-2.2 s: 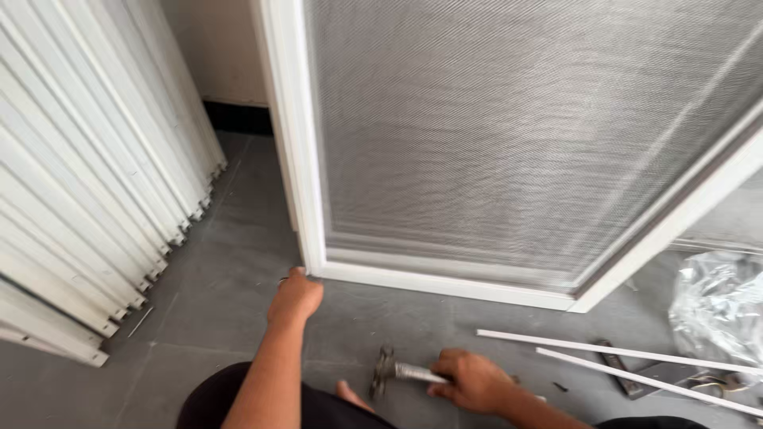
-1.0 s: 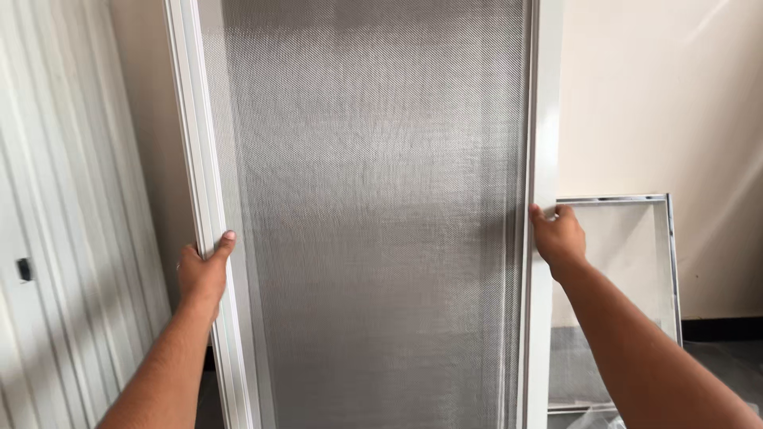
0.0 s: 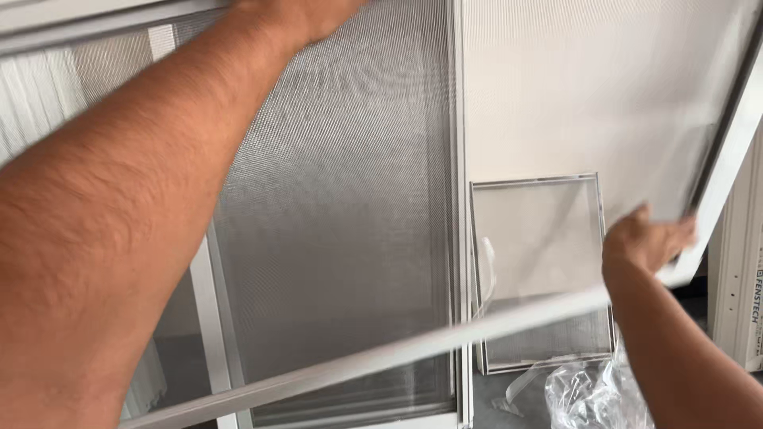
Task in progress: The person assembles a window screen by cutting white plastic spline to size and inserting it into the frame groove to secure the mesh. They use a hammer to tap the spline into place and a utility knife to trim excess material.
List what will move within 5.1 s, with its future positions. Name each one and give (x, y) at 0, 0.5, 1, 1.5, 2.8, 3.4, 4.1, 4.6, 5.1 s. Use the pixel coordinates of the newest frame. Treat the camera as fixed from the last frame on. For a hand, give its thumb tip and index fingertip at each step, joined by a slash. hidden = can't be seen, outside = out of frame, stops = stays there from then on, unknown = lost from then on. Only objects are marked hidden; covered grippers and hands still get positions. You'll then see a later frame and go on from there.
white-framed mesh window screen: (441, 167) (391, 219) (410, 186) (358, 233) (326, 301) stops
right hand: (637, 205)/(684, 216) (492, 57)/(519, 43) (545, 59)/(570, 59) (591, 163)/(587, 161) (453, 328)/(459, 317) outside/(398, 407) outside/(394, 413) outside outside/(421, 428)

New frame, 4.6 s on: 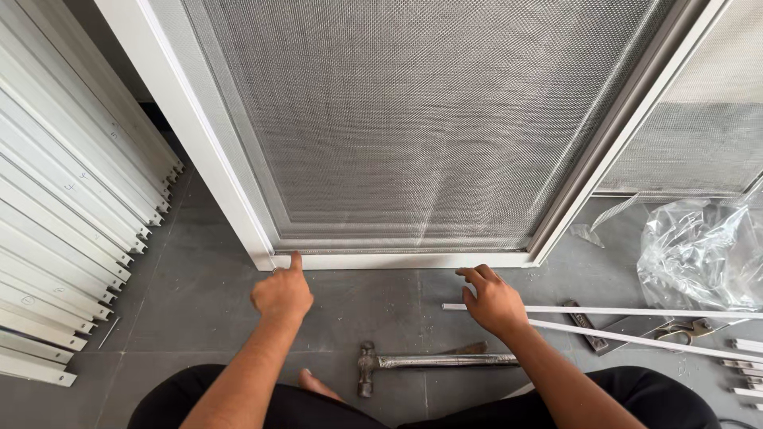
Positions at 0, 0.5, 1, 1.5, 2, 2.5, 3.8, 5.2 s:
white plastic spline strip: (620, 311) (620, 311) (637, 310) (572, 286) (523, 251) (534, 250) (540, 257) (521, 258)
rusty saw blade: (463, 350) (463, 350) (463, 350) (463, 350) (463, 350) (463, 350) hidden (572, 258)
left hand: (303, 293)/(291, 253) (312, 286)/(311, 253) (406, 317)/(398, 294) (313, 257)/(314, 266) (303, 253)/(307, 259) (389, 260)/(388, 245) (391, 256)/(385, 251) (262, 245)/(232, 245)
right hand: (465, 290)/(460, 274) (478, 290)/(473, 274) (452, 312)/(452, 300) (496, 283)/(493, 275) (446, 252)/(443, 249) (449, 255)/(435, 248) (478, 316)/(474, 305) (553, 260)/(548, 265)

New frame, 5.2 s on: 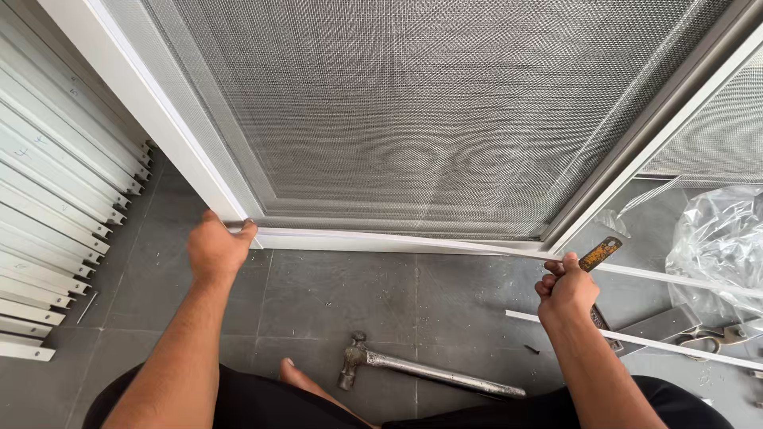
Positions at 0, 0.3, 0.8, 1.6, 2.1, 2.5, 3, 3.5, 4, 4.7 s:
white plastic spline strip: (536, 254) (535, 249) (534, 245) (549, 241) (552, 243) (550, 243) (551, 243) (522, 278) (483, 299) (463, 293)
rusty saw blade: (595, 256) (591, 245) (584, 240) (578, 247) (537, 248) (532, 243) (554, 269) (578, 260) (459, 287) (445, 295)
left hand: (253, 224)/(222, 223) (251, 224)/(220, 223) (266, 249)/(250, 248) (506, 243)/(505, 234) (507, 244)/(500, 235) (508, 243)/(499, 236) (506, 244)/(500, 236) (475, 285)/(482, 277) (430, 306)/(420, 299) (436, 297)/(422, 298)
right hand: (572, 255)/(565, 260) (568, 248)/(563, 255) (560, 241)/(555, 250) (565, 254)/(556, 259) (543, 268)/(544, 270) (537, 272)/(535, 275) (559, 289)/(557, 296) (564, 275)/(554, 272) (462, 310)/(461, 315) (446, 321)/(455, 328)

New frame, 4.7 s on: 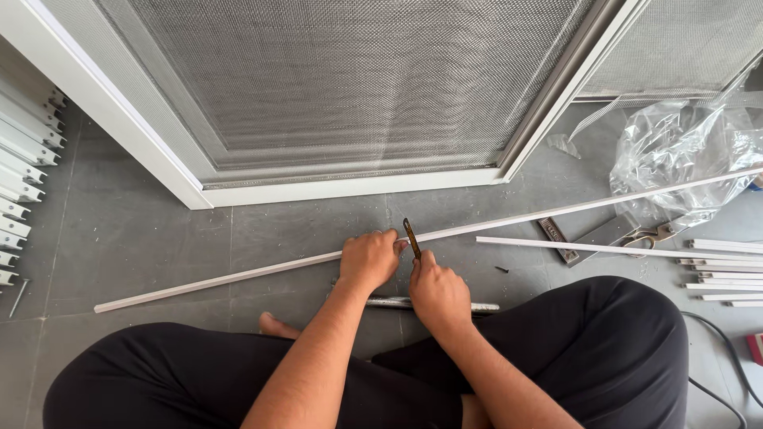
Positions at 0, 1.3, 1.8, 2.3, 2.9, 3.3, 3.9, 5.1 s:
white plastic spline strip: (429, 236) (428, 238) (427, 234) (425, 240) (426, 238) (426, 236) (437, 214) (429, 228)
rusty saw blade: (412, 240) (413, 249) (403, 224) (411, 253) (411, 250) (409, 250) hidden (442, 298)
left hand: (403, 242)/(390, 246) (398, 243)/(389, 246) (394, 245)/(390, 246) (397, 244)/(388, 244) (397, 245)/(387, 245) (395, 243)/(385, 245) (406, 227)/(395, 226) (427, 240)/(413, 230)
right hand: (416, 263)/(424, 269) (416, 272)/(423, 269) (416, 267)/(420, 261) (420, 271)/(424, 269) (418, 275)/(422, 270) (415, 267)/(421, 264) (458, 253)/(476, 234) (440, 232)/(447, 215)

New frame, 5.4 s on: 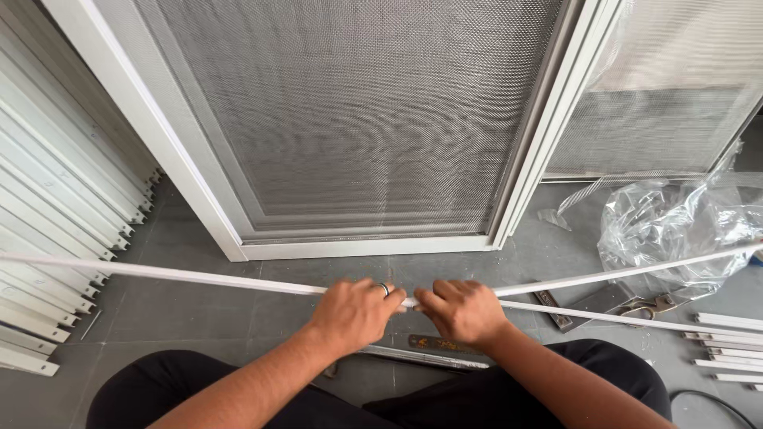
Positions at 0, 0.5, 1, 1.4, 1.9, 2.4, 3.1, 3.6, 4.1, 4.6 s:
white plastic spline strip: (408, 302) (238, 274) (273, 307) (379, 249) (362, 229) (359, 228) (360, 229) (358, 224) (354, 225) (348, 227)
white plastic spline offcut: hidden (608, 265) (572, 280) stops
left hand: (399, 307)/(398, 292) (383, 316)/(392, 301) (385, 295)/(385, 288) (353, 259)/(354, 244) (233, 247)/(217, 248) (239, 247)/(219, 244) (242, 245)/(223, 243) (249, 242)/(222, 241) (249, 243)/(218, 247) (313, 242)/(314, 235)
right hand: (420, 306)/(421, 291) (413, 304)/(414, 299) (436, 282)/(433, 282) (490, 233)/(483, 235) (467, 223)/(463, 230) (471, 220)/(449, 231) (465, 224)/(442, 241) (406, 242)/(393, 230) (405, 243)/(391, 227) (404, 247)/(398, 235)

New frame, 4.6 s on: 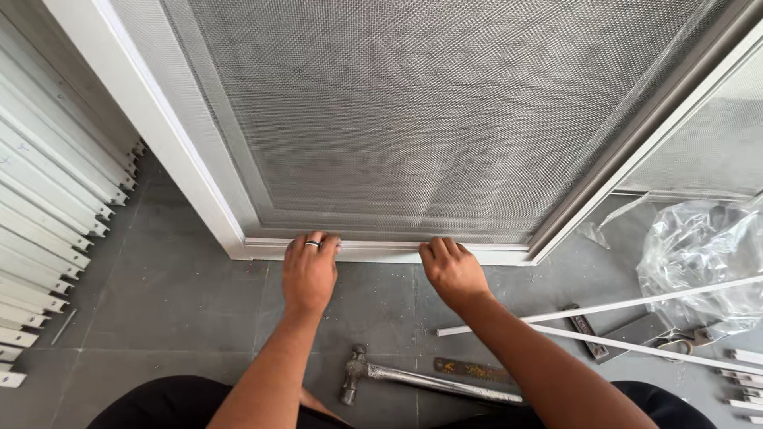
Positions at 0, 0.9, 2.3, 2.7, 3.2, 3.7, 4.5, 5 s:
metal ball-peen hammer: (420, 380) (412, 375) (332, 239) (331, 242) (361, 246) (381, 238) (447, 245) (507, 257)
white plastic spline strip: (384, 244) (387, 241) (416, 250) (426, 252) (384, 239) stops
left hand: (334, 249)/(336, 241) (337, 254)/(339, 247) (346, 262)/(340, 243) (346, 263)/(332, 243) (283, 281)/(264, 238) (279, 279)/(271, 238) (309, 281)/(311, 239) (307, 283)/(310, 238)
right hand: (436, 261)/(430, 247) (401, 359)/(406, 330) (290, 251)/(290, 224) (295, 251)/(291, 222) (318, 249)/(319, 223) (345, 245)/(347, 217) (413, 249)/(417, 221) (467, 257)/(469, 231)

